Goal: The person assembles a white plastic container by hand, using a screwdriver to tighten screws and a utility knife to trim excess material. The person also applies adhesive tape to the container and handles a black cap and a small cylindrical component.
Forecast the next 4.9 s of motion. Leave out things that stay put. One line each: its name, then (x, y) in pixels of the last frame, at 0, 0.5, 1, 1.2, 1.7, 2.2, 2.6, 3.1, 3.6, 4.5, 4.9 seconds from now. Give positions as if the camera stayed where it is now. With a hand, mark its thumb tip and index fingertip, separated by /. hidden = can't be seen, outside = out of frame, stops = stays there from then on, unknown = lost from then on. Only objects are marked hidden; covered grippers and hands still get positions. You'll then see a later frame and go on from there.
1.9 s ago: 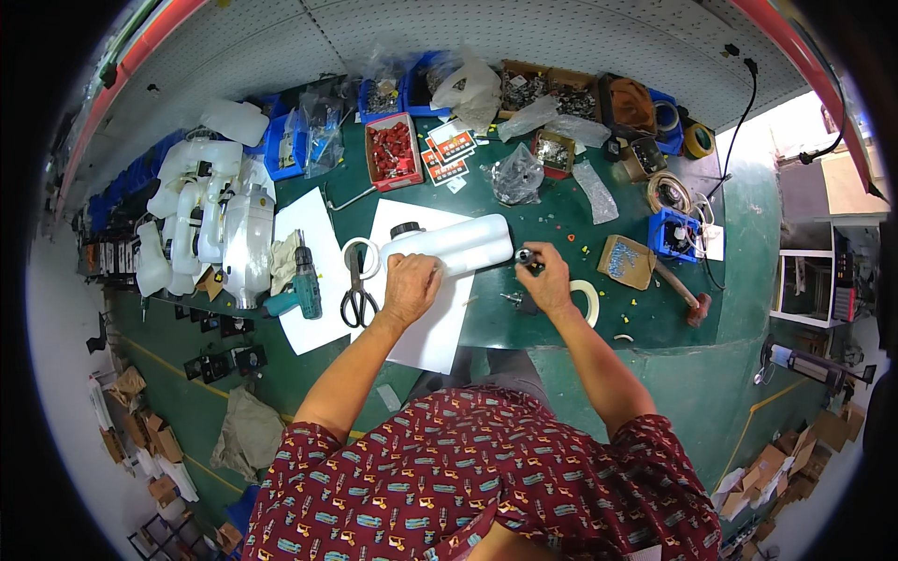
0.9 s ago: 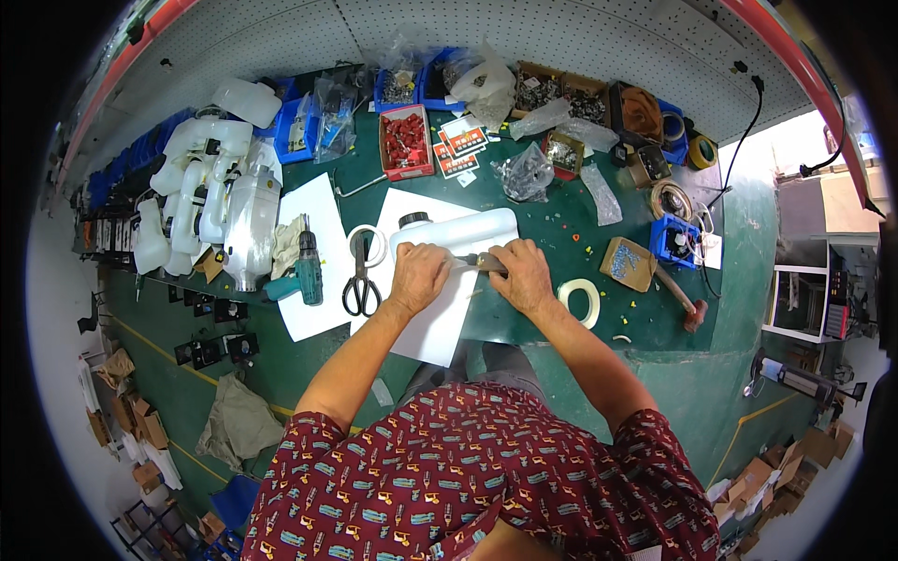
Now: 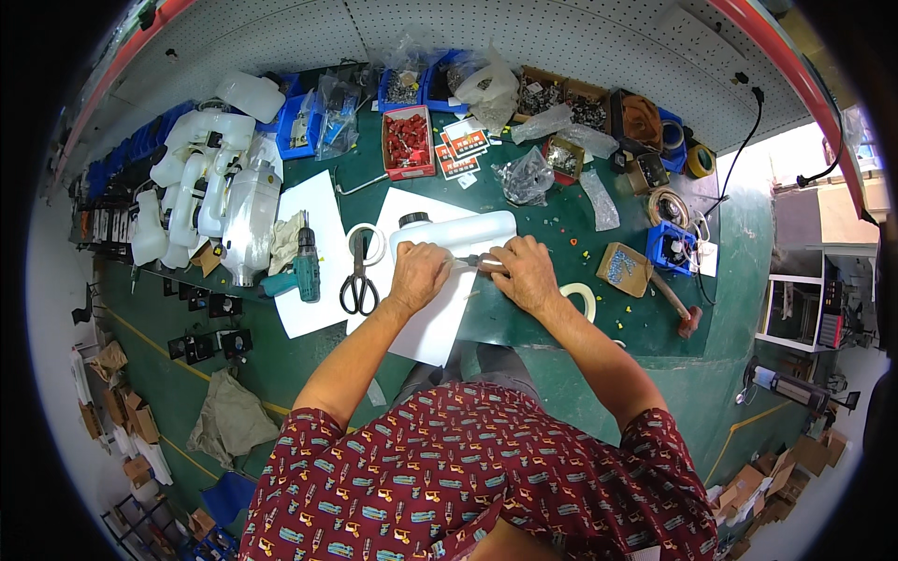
small dark glue bottle: (488, 262) (551, 245) (562, 249) stops
black block-shaped component: (528, 301) (528, 301) (528, 301) (528, 301) (513, 285) (510, 260) (517, 272) (508, 275) (523, 285) (509, 318) (505, 321)
small silver cylindrical component: (512, 296) (512, 296) (512, 296) (512, 296) (498, 277) (490, 254) (490, 270) (479, 283) (533, 291) (509, 326) (503, 331)
left hand: (448, 264)/(445, 261) (446, 265)/(446, 261) (444, 262)/(444, 258) (444, 258)/(444, 254) (447, 263)/(445, 258) (447, 265)/(445, 260) (460, 267)/(461, 236) (503, 294)/(500, 253) (510, 307)/(515, 276) (506, 311)/(512, 303) (501, 308)/(508, 306)
right hand: (498, 274)/(491, 256) (540, 252)/(551, 234) (560, 262)/(572, 247) (536, 299)/(549, 279) (499, 301)/(508, 272) (496, 275)/(508, 241) (501, 291)/(510, 254) (523, 281)/(523, 248) (519, 305)/(535, 263) (519, 300)/(514, 301) (513, 298)/(509, 309)

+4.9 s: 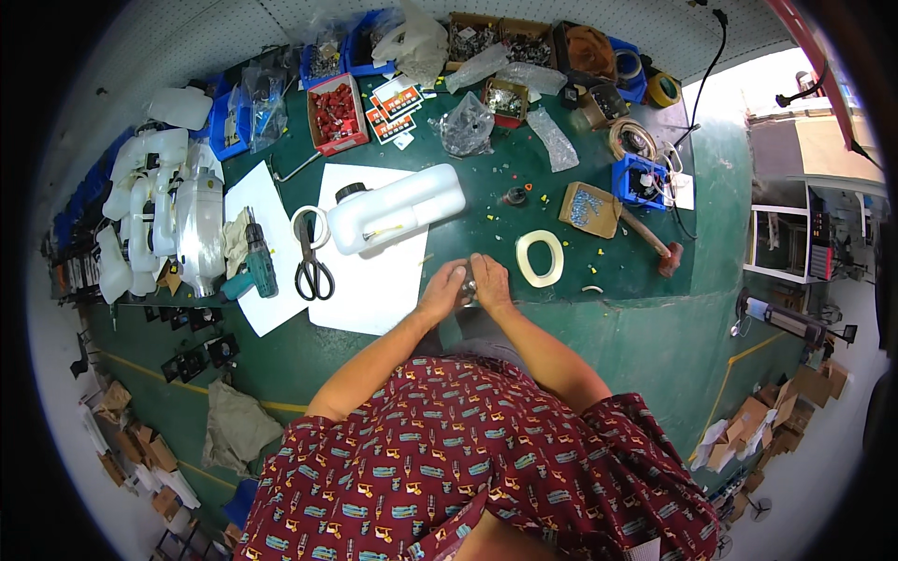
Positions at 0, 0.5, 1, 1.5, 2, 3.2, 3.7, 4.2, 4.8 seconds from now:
black block-shaped component: (467, 282) (464, 285) (458, 284) (457, 282) (453, 286) (482, 232) (548, 199) (493, 224) (512, 213)
small silver cylindrical component: (467, 292) (465, 296) (457, 293) (454, 290) (448, 295) (455, 261) (444, 281) (463, 246) (490, 238)
left hand: (461, 268)/(469, 265) (456, 270)/(467, 268) (451, 272)/(463, 270) (449, 267)/(464, 269) (449, 267)/(463, 270) (448, 234)/(457, 263) (442, 299)/(437, 295) (467, 271)/(452, 237) (495, 261)/(473, 248)
right hand: (473, 256)/(472, 267) (472, 261)/(471, 269) (469, 262)/(468, 272) (468, 261)/(466, 269) (465, 265)/(465, 272) (456, 232)/(480, 203) (562, 176)/(545, 169) (511, 198)/(483, 194) (551, 193)/(506, 186)

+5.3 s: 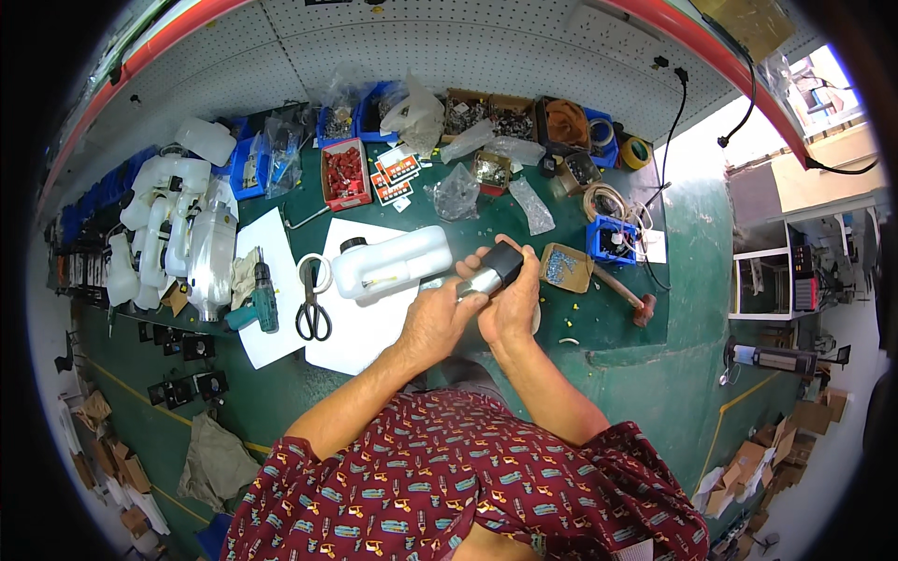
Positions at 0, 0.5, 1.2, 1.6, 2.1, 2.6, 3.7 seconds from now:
black block-shaped component: (501, 262) (495, 264) (474, 291) (460, 314) (453, 327) (452, 329) (455, 322)
small silver cylindrical component: (481, 283) (474, 277) (473, 311) (460, 313) (456, 328) (453, 326) (458, 319)
left hand: (481, 295)/(467, 290) (483, 290)/(473, 281) (472, 328)/(454, 330) (446, 305)/(455, 300) (450, 319)/(453, 315) stops
right hand: (528, 248)/(499, 241) (517, 251)/(489, 241) (488, 274)/(459, 280) (449, 315)/(453, 302) (461, 305)/(458, 319) (456, 313)/(459, 313) (463, 299)/(461, 311)

